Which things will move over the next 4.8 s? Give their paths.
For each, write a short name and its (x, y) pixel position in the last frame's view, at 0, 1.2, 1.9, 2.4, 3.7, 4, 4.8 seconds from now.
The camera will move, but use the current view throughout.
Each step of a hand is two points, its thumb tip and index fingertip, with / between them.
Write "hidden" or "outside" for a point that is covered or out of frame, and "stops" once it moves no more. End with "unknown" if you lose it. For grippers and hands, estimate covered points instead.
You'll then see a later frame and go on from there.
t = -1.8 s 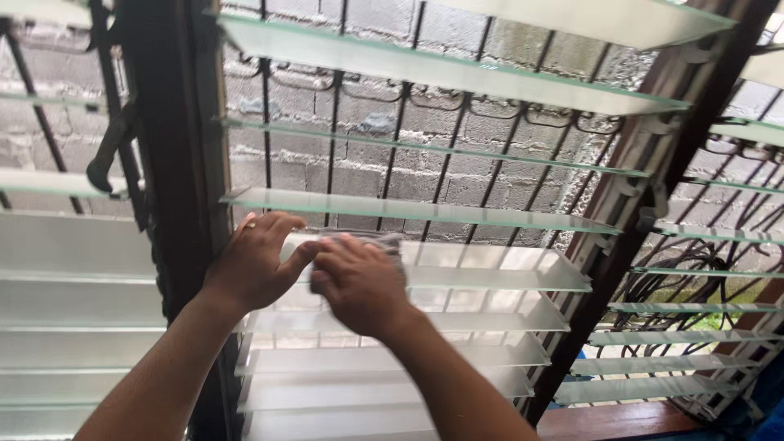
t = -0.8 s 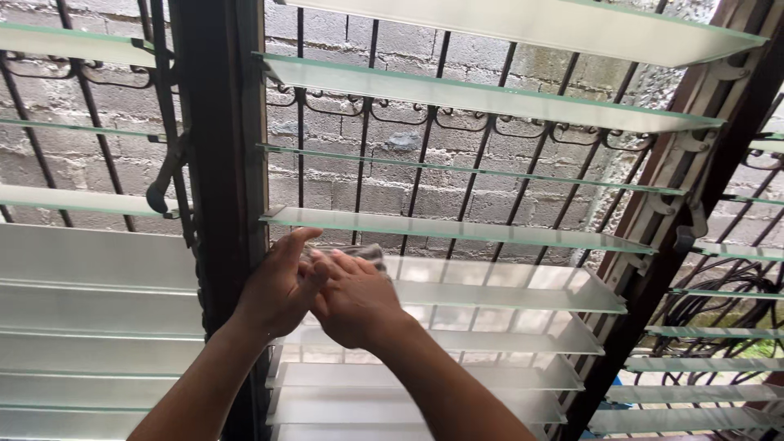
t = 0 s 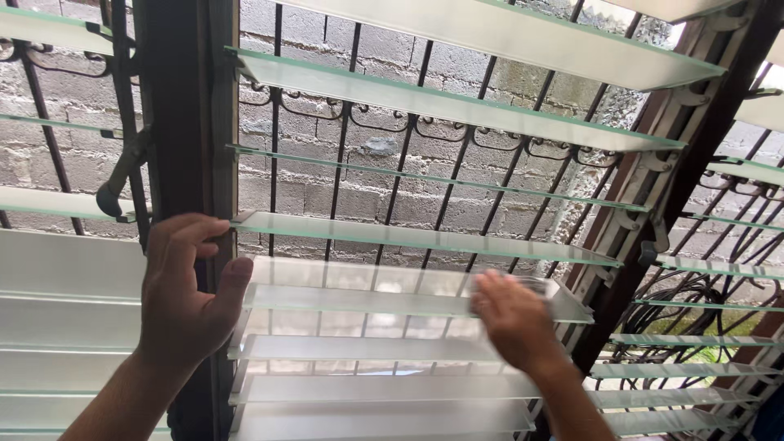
gray cleaning cloth: (514, 292) (464, 234) (469, 243) (319, 235) (505, 247) (405, 241) (369, 235)
left hand: (249, 257)/(222, 227) (255, 243)/(252, 234) (218, 231)/(221, 220) (224, 219)/(230, 209) (221, 205)/(235, 200) (218, 204)/(228, 195) (217, 212)/(213, 201)
right hand: (473, 301)/(478, 273) (401, 236)/(407, 246) (456, 235)/(455, 233) (310, 226)/(304, 218) (492, 253)/(491, 228) (398, 240)/(396, 226) (360, 242)/(357, 223)

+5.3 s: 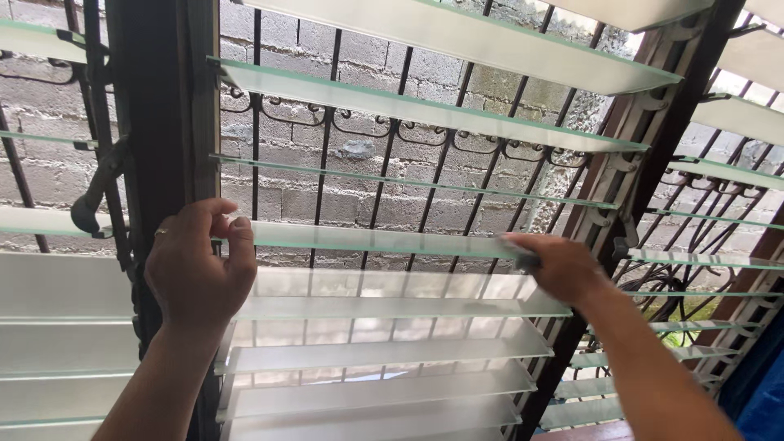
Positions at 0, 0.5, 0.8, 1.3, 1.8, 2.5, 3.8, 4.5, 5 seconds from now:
gray cleaning cloth: (523, 255) (331, 246) (504, 248) (512, 266) (312, 256) (499, 247) (503, 212) (530, 195) (420, 194)
left hand: (238, 223)/(230, 212) (245, 222)/(239, 218) (245, 225)/(238, 225) (248, 224)/(245, 226) (254, 233)/(249, 224) (247, 240)/(247, 237) (248, 237)/(244, 236) (247, 221)/(245, 222) (278, 221)/(271, 222)
right hand: (515, 264)/(502, 237) (334, 256)/(314, 226) (492, 238)/(484, 237) (489, 286)/(494, 241) (318, 286)/(304, 227) (543, 225)/(511, 218) (548, 176)/(519, 199) (609, 163)/(570, 186) (489, 155)/(456, 188)

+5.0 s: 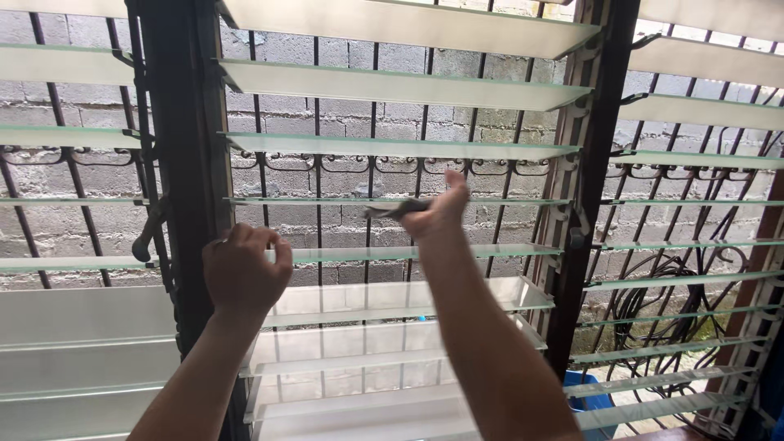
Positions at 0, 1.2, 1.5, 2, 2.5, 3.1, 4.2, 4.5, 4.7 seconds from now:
gray cleaning cloth: (399, 209) (398, 226) (427, 213) (278, 225) (375, 214) (370, 212) (251, 214) (317, 213) (435, 205)
left hand: (279, 240)/(275, 243) (266, 239)/(267, 230) (255, 240)/(261, 239) (241, 244)/(238, 227) (222, 242)/(212, 216) (219, 243)/(234, 237) (225, 245)/(214, 214) (231, 245)/(210, 215) (231, 248)/(212, 215)
right hand: (448, 169)/(432, 201) (443, 185)/(427, 217) (456, 174)/(447, 209) (321, 180)/(305, 201) (414, 171)/(400, 202) (408, 172)/(397, 206) (295, 167)/(283, 202) (371, 172)/(355, 200) (489, 174)/(466, 200)

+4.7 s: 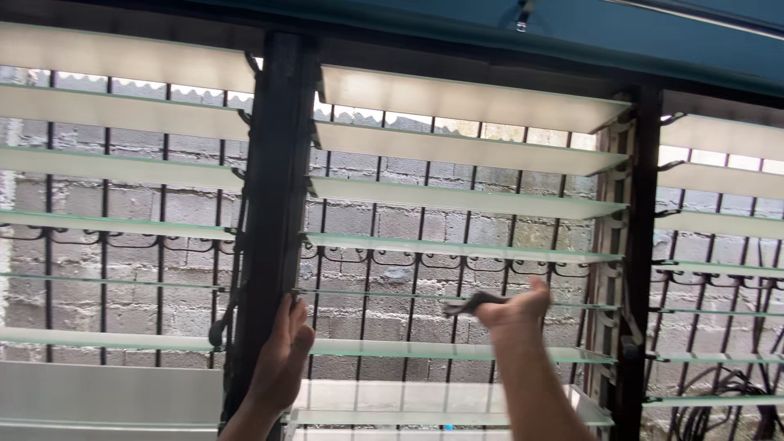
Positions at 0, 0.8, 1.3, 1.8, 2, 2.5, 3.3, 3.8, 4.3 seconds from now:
gray cleaning cloth: (483, 303) (463, 311) (578, 317) (431, 310) (506, 313) (479, 317) (519, 311) (434, 339) (534, 375)
left hand: (305, 328)/(286, 296) (314, 330)/(302, 297) (315, 325)/(305, 292) (321, 331)/(307, 294) (320, 331)/(304, 295) (321, 334)/(304, 297) (320, 330)/(303, 290) (332, 338)/(302, 295) (346, 340)/(309, 289)
right hand: (535, 277)/(512, 300) (497, 273)/(493, 301) (619, 286)/(615, 308) (472, 269)/(461, 292) (549, 278)/(535, 304) (509, 280)/(499, 309) (544, 279)/(546, 306) (442, 317)/(432, 313) (524, 359)/(523, 353)

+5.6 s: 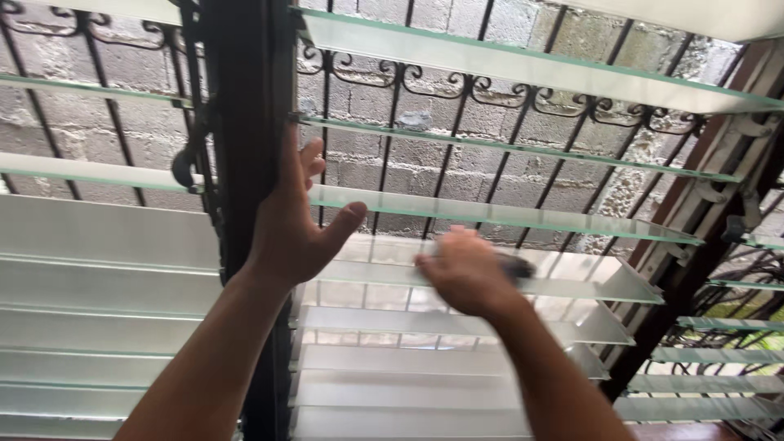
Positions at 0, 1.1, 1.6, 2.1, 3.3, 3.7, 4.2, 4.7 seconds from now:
gray cleaning cloth: (496, 265) (378, 251) (557, 266) (510, 257) (523, 266) (493, 274) (513, 311) (463, 301)
left hand: (363, 206)/(289, 122) (355, 208)/(273, 121) (361, 202)/(281, 127) (357, 194)/(308, 139) (373, 228)/(362, 201) (417, 325)/(420, 302) (396, 337)/(396, 319) (394, 299)/(372, 280)
right hand: (418, 258)/(445, 265) (320, 264)/(326, 246) (537, 268)/(540, 248) (474, 252)/(478, 232) (476, 262)/(484, 241) (470, 298)/(463, 270) (469, 330)/(481, 296) (438, 321)/(432, 296)

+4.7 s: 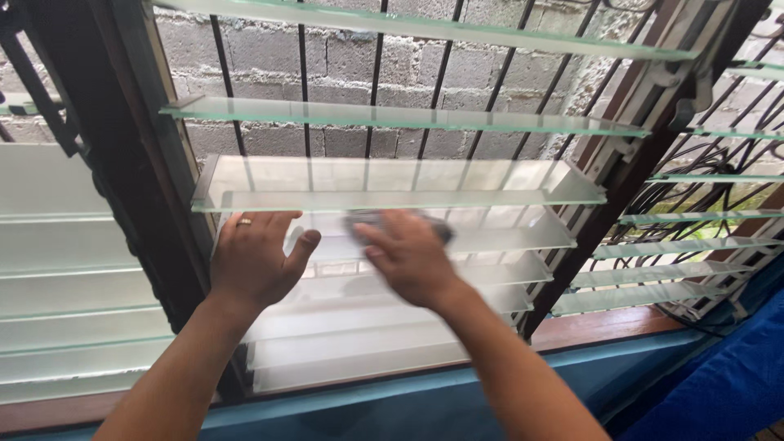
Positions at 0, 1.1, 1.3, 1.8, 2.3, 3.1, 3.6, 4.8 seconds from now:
gray cleaning cloth: (398, 228) (483, 203) (364, 214) (465, 207) (280, 213) (206, 198) (492, 198) (471, 203)
left hand: (317, 233)/(295, 215) (319, 250)/(287, 226) (314, 252)/(286, 224) (313, 246)/(279, 227) (313, 251)/(285, 224) (312, 246)/(280, 206) (314, 248)/(281, 231) (322, 252)/(285, 225)
right hand: (372, 252)/(366, 226) (464, 221)/(484, 187) (334, 244)/(347, 189) (465, 217)/(463, 182) (280, 214)/(284, 180) (211, 203)/(228, 182) (487, 196)/(484, 181) (475, 206)/(475, 184)

